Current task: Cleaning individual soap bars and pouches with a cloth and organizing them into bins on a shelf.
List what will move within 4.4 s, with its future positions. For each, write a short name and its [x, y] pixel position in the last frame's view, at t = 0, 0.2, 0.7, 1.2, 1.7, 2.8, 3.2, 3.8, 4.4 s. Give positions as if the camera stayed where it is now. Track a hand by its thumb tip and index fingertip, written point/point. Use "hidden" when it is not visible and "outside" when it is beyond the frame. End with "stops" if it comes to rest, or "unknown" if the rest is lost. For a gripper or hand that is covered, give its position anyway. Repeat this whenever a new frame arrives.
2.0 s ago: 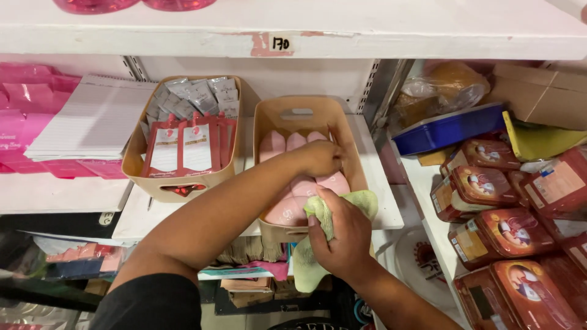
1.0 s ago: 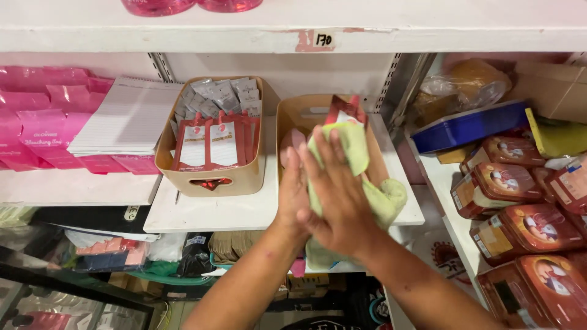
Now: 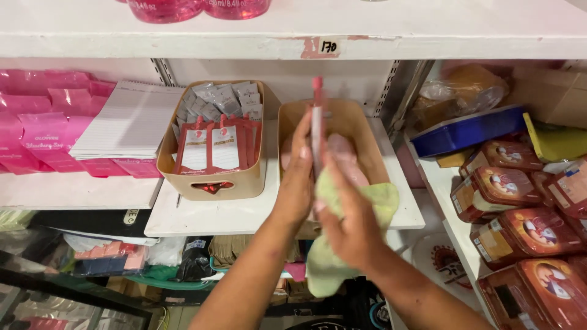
light green cloth: [349, 225] [351, 214] [346, 232] [339, 212] [345, 219] [406, 217] [401, 224] [418, 185] [412, 244]
red and white spouted pouch: [317, 133] [330, 136] [338, 155] [249, 107] [223, 145] [237, 142] stops
beige plastic bin with slot handles: [332, 163] [332, 163] [332, 163] [332, 163] [332, 163] [343, 168] [344, 162] stops
pink oval soap bar: [294, 153] [294, 153] [294, 153] [294, 153] [294, 153] [304, 160] hidden hidden [309, 149]
left hand: [304, 148]/[313, 113] [299, 156]/[338, 144] [352, 187]/[327, 137] [265, 124]/[241, 91] [228, 148]/[209, 122] [322, 133]/[328, 116] [348, 125]/[352, 111] [333, 137]/[335, 123] [324, 147]/[323, 130]
right hand: [321, 200]/[327, 153] [306, 214]/[304, 168] [347, 155]/[333, 127] [322, 175]/[317, 149] [361, 164]/[360, 145] [415, 139]/[419, 132] [400, 185]/[404, 165] [458, 139]/[455, 117] [386, 160]/[388, 131]

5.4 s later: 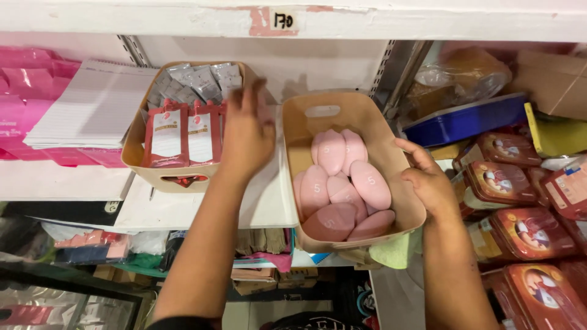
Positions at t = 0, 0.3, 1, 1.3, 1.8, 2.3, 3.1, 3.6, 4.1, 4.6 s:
beige plastic bin with slot handles: [347, 170] [348, 170] [347, 170] [345, 166] [340, 164] [342, 165] [353, 165] [353, 166] [361, 161] [361, 162]
pink oval soap bar: [264, 108] [272, 163] [274, 147] [275, 138] stops
pink oval soap bar: [331, 152] [331, 152] [331, 152] [331, 152] [323, 154] [328, 142] [296, 131] [280, 126] [280, 119] [280, 119]
pair of pink oval soap bars: [354, 149] [354, 149] [354, 149] [354, 149] [354, 149] [354, 149] [354, 149] [354, 149] [375, 151] [372, 151]
left hand: [264, 120]/[262, 77] [280, 163]/[265, 129] [275, 149]/[276, 136] [327, 109]/[330, 92] [352, 143]/[347, 128] [349, 129]/[337, 96] [304, 98]/[300, 66] [285, 97]/[270, 87] [362, 90]/[363, 81] [380, 131]/[386, 113]
right hand: [404, 176]/[397, 141] [403, 172]/[396, 141] [399, 173]/[395, 144] [397, 169]/[394, 142] [393, 168]/[389, 141] [399, 166]/[395, 142] [410, 181]/[409, 150] [411, 181]/[410, 149] [414, 176]/[413, 144] [415, 175]/[413, 144]

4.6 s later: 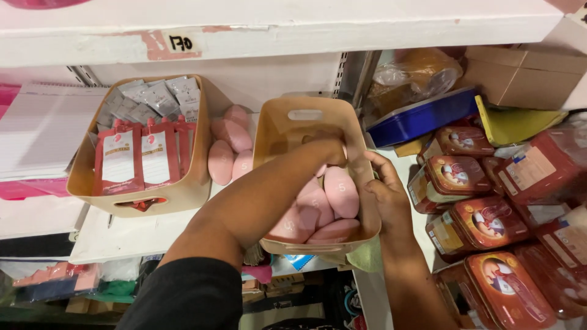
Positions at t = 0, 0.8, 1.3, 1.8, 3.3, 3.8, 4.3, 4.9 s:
pair of pink oval soap bars: [328, 160] [276, 120] [250, 99] [239, 122] stops
pink oval soap bar: [265, 200] [265, 200] [265, 200] [265, 200] [222, 110] stops
left hand: [336, 140]/[339, 121] [260, 76]/[251, 48] [255, 107]/[245, 93] [310, 139]/[310, 130] [223, 119]/[213, 98] [232, 130]/[226, 106] [247, 133]/[244, 112] [292, 138]/[296, 123]

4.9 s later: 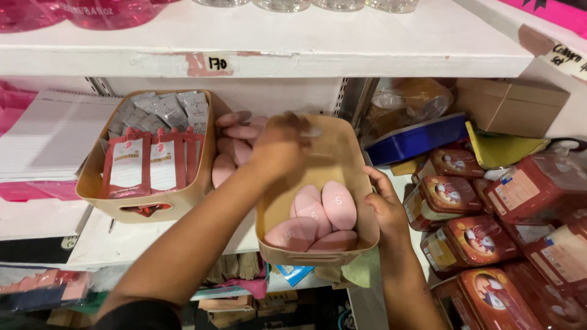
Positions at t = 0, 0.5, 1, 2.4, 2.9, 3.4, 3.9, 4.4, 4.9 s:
beige plastic bin with slot handles: [316, 188] [313, 187] [316, 186] [314, 185] [317, 186] [305, 183] [304, 185] [303, 189] [308, 196]
pink oval soap bar: [306, 193] [310, 188] [312, 199] [254, 99] [252, 120] stops
pair of pink oval soap bars: [298, 227] [298, 227] [298, 227] [298, 227] [298, 227] [299, 226] [305, 203] [311, 179] [402, 160]
left hand: [303, 145]/[307, 132] [319, 209]/[291, 208] [318, 220]/[327, 182] [266, 117]/[256, 103] [293, 193]/[293, 167] [277, 227]/[282, 205] [280, 231]/[284, 212] [282, 213]/[254, 167] [249, 232]/[251, 187]
right hand: [367, 198]/[364, 167] [366, 198]/[363, 166] [368, 196]/[365, 165] [366, 196]/[363, 164] [370, 178]/[366, 162] [303, 227]/[288, 202] [288, 243]/[288, 232] [302, 188]/[317, 150] [415, 159]/[422, 145]

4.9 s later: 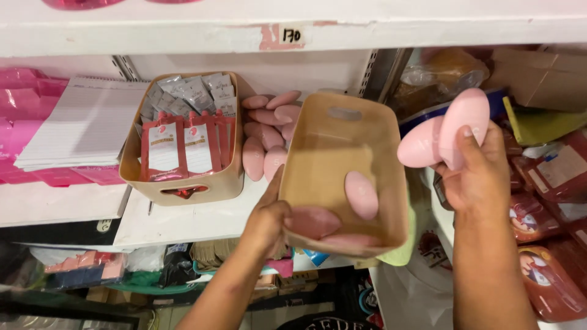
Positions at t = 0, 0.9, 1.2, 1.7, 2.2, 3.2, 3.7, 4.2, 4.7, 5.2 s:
beige plastic bin with slot handles: [346, 174] [288, 206] [294, 208] [316, 217] [411, 124] [414, 119] [455, 121] [455, 117] [455, 125] [467, 124]
pair of pink oval soap bars: [448, 133] hidden hidden hidden [300, 132] stops
pink oval soap bar: [361, 194] [361, 194] [361, 194] [361, 194] [361, 194] [372, 176] [363, 157] [330, 128] stops
pink oval soap bar: [312, 221] [312, 221] [312, 221] [312, 221] [312, 221] [312, 221] [354, 176] [382, 147] [379, 148] [354, 129]
pink oval soap bar: [351, 241] [351, 241] [351, 241] [351, 241] [351, 241] [351, 241] [351, 241] [351, 241] [393, 174] [365, 145]
left hand: [289, 211]/[285, 168] [220, 282]/[217, 216] [240, 279]/[220, 221] [264, 250]/[263, 227] [320, 188]/[300, 155] [364, 200]/[381, 161] [359, 178]/[349, 145] [374, 167]/[379, 149] [398, 188]/[408, 176] [370, 172]/[381, 160]
right hand: [465, 131]/[470, 117] [337, 138]/[330, 131] [350, 141]/[346, 146] [376, 145]/[353, 149] [459, 137]/[503, 95] [380, 192]/[482, 164] [411, 189]/[529, 184] [408, 178]/[522, 168] [396, 185]/[509, 173] [406, 183]/[522, 179]

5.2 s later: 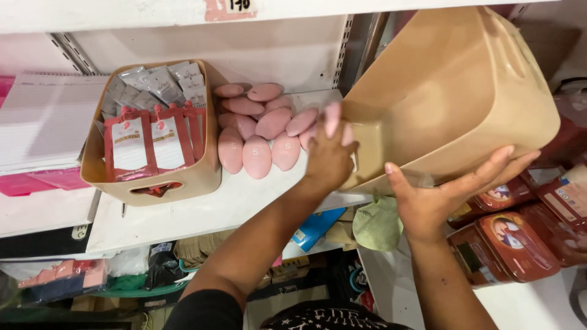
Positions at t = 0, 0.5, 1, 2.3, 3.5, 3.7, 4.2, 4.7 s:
light green cloth: [377, 224] [377, 224] [377, 224] [425, 180] [288, 174] [294, 184] [308, 202] [328, 200]
beige plastic bin with slot handles: [445, 108] [441, 111] [435, 112] [286, 132] [307, 139] [303, 138] [333, 146] [339, 141]
pink oval soap bar: [332, 119] [284, 98] [280, 102] hidden hidden hidden hidden hidden
pink oval soap bar: [345, 135] [310, 107] [307, 105] hidden hidden hidden hidden hidden
left hand: [352, 162]/[363, 150] [307, 115]/[299, 89] [310, 130]/[313, 123] [248, 199]/[214, 146] [252, 223]/[227, 157] [251, 222]/[223, 156] [276, 239]/[240, 163] [281, 238]/[245, 163]
right hand: [387, 173]/[500, 163] [396, 180]/[514, 170] [429, 185]/[532, 156] [476, 159]/[473, 135] [271, 132]/[317, 89] [285, 180]/[307, 139] [268, 209]/[265, 173] [311, 205]/[315, 202]

